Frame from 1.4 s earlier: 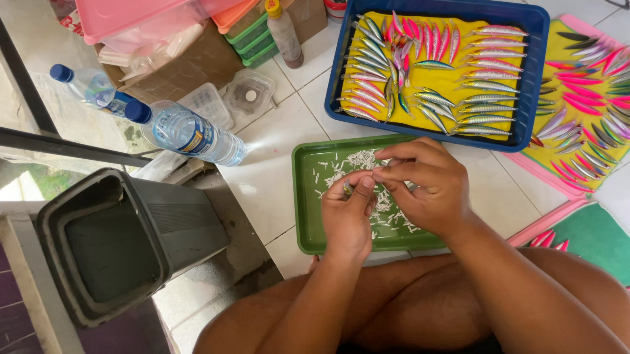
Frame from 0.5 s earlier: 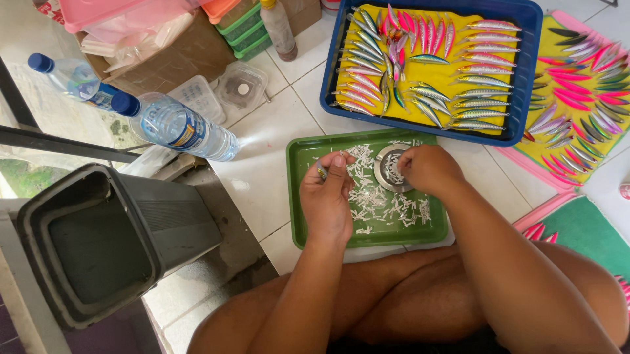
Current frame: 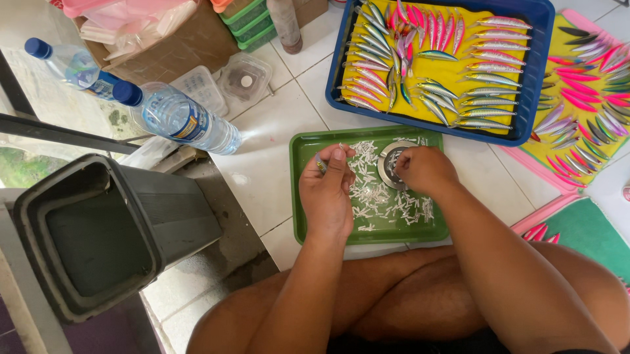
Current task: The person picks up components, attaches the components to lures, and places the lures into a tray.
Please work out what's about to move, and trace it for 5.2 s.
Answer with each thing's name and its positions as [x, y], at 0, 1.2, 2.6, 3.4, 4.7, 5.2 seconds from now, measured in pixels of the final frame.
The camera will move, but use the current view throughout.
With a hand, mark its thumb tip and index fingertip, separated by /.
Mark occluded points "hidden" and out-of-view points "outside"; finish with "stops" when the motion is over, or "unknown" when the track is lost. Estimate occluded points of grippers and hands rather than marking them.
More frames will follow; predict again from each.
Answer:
silver striped fishing lure: [322, 164] [327, 159] [344, 164] [346, 164] [341, 165] [340, 166]
left hand: [340, 150]/[346, 146] [344, 150]/[351, 148] [364, 156]/[366, 153] [366, 163]/[370, 158] [363, 157]/[367, 153] [365, 155]/[366, 149]
right hand: [403, 169]/[398, 170] [406, 164]/[400, 162] [371, 158]/[365, 143] [372, 166]/[365, 150] [371, 157]/[374, 139] [374, 149]/[373, 150]

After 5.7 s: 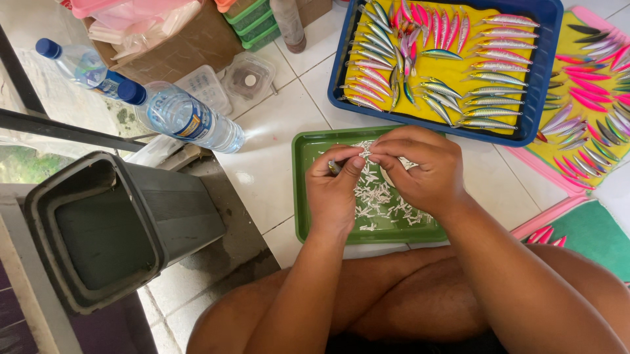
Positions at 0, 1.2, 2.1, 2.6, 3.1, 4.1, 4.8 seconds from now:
silver striped fishing lure: [335, 167] [333, 169] [330, 150] [339, 148] stops
left hand: [364, 154]/[360, 149] [366, 163]/[364, 162] [336, 154]/[331, 118] [348, 154]/[340, 132] [350, 153]/[339, 129] [355, 152]/[340, 125] [353, 151]/[339, 130]
right hand: [372, 148]/[371, 152] [373, 164]/[366, 169] [371, 155]/[375, 146] [363, 154]/[361, 155] [362, 153]/[361, 155] [366, 148]/[362, 150] [362, 152]/[361, 152]

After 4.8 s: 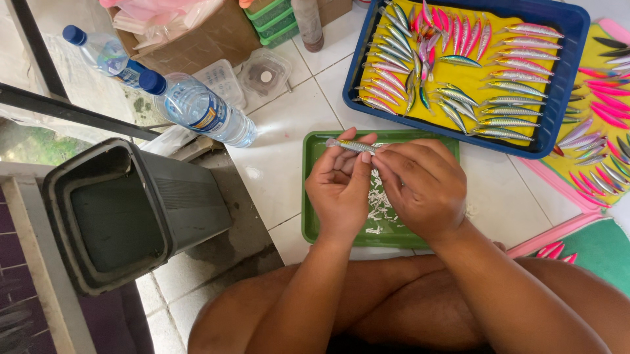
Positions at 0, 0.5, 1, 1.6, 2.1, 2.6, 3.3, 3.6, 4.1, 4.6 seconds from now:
silver striped fishing lure: [354, 147] [350, 149] [348, 148] [357, 147] [364, 151] [367, 150] [422, 100] [471, 73] [466, 80] [460, 86]
left hand: [368, 153]/[354, 131] [362, 157]/[347, 134] [357, 157]/[341, 133] [365, 155]/[353, 126] [369, 157]/[363, 131] [372, 158]/[367, 131] [386, 161]/[367, 134] [382, 163]/[371, 143] [374, 159]/[367, 144] [376, 159]/[372, 144]
right hand: [377, 154]/[377, 155] [375, 158]/[373, 160] [378, 156]/[377, 153] [378, 155]/[382, 148] [373, 162]/[377, 153] [376, 160]/[377, 154] [436, 107]/[438, 97] [482, 80]/[484, 76] [472, 68]/[467, 56] [473, 64]/[470, 54]

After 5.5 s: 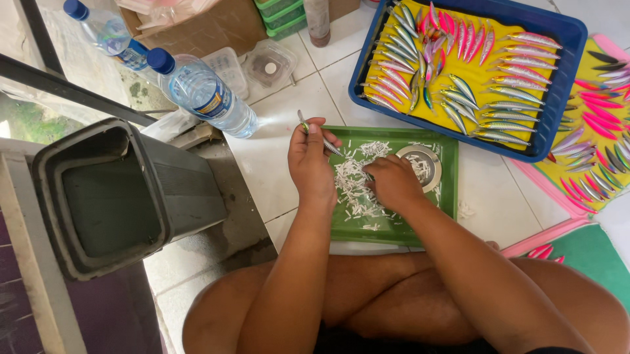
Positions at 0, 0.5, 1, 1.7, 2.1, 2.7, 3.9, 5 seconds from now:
silver striped fishing lure: [320, 137] [322, 137] [367, 158] [384, 160] [385, 159] [382, 156] [372, 151] [370, 151]
left hand: [311, 125]/[322, 122] [314, 125]/[325, 123] [398, 160]/[393, 143] [400, 165]/[397, 160] [397, 164]/[393, 161] [392, 157]/[390, 153] [383, 151]/[381, 145] [380, 149]/[378, 145]
right hand: [367, 183]/[365, 173] [365, 180]/[365, 181] [403, 154]/[396, 149] [401, 165]/[396, 159] [407, 159]/[402, 166] [415, 159]/[417, 159] [417, 176]/[410, 173] [411, 172]/[408, 167]

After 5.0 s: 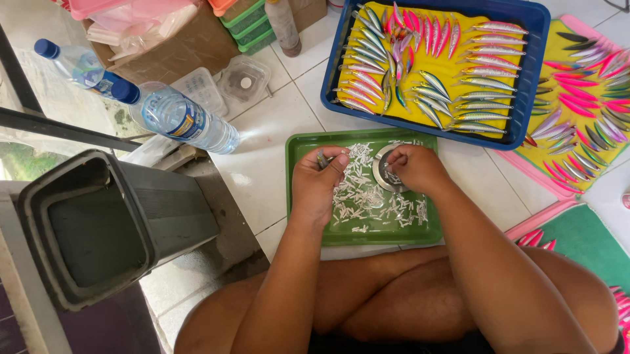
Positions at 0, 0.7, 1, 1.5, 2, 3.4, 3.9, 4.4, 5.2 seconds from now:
silver striped fishing lure: [323, 160] [326, 161] [329, 163] [335, 167] [336, 156] [341, 154] stops
left hand: [348, 154]/[347, 150] [352, 159]/[349, 152] [356, 163]/[354, 157] [366, 170]/[362, 164] [344, 156]/[348, 127] [356, 160]/[351, 141] [356, 160]/[351, 142] [357, 159]/[352, 139] [358, 159]/[352, 136]
right hand: [391, 171]/[388, 167] [388, 159]/[381, 156] [369, 165]/[357, 167] [368, 168]/[361, 172] [373, 154]/[375, 147] [365, 158]/[361, 159] stops

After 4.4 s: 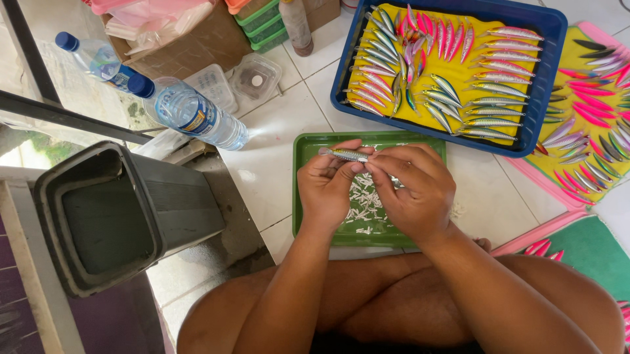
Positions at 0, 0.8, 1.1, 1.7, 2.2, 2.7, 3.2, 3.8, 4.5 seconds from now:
left hand: [363, 162]/[359, 142] [364, 162]/[359, 139] [366, 162]/[360, 138] [361, 162]/[354, 139] [358, 162]/[352, 140] [359, 163]/[353, 141] [351, 159]/[351, 137] [353, 160]/[357, 135] [348, 154]/[348, 136]
right hand: [371, 159]/[367, 160] [373, 157]/[370, 160] [373, 158]/[370, 161] [371, 159]/[366, 158] [369, 161]/[366, 160] [369, 162]/[371, 155] [366, 164]/[364, 160] [366, 166]/[369, 165] [374, 163]/[385, 163]

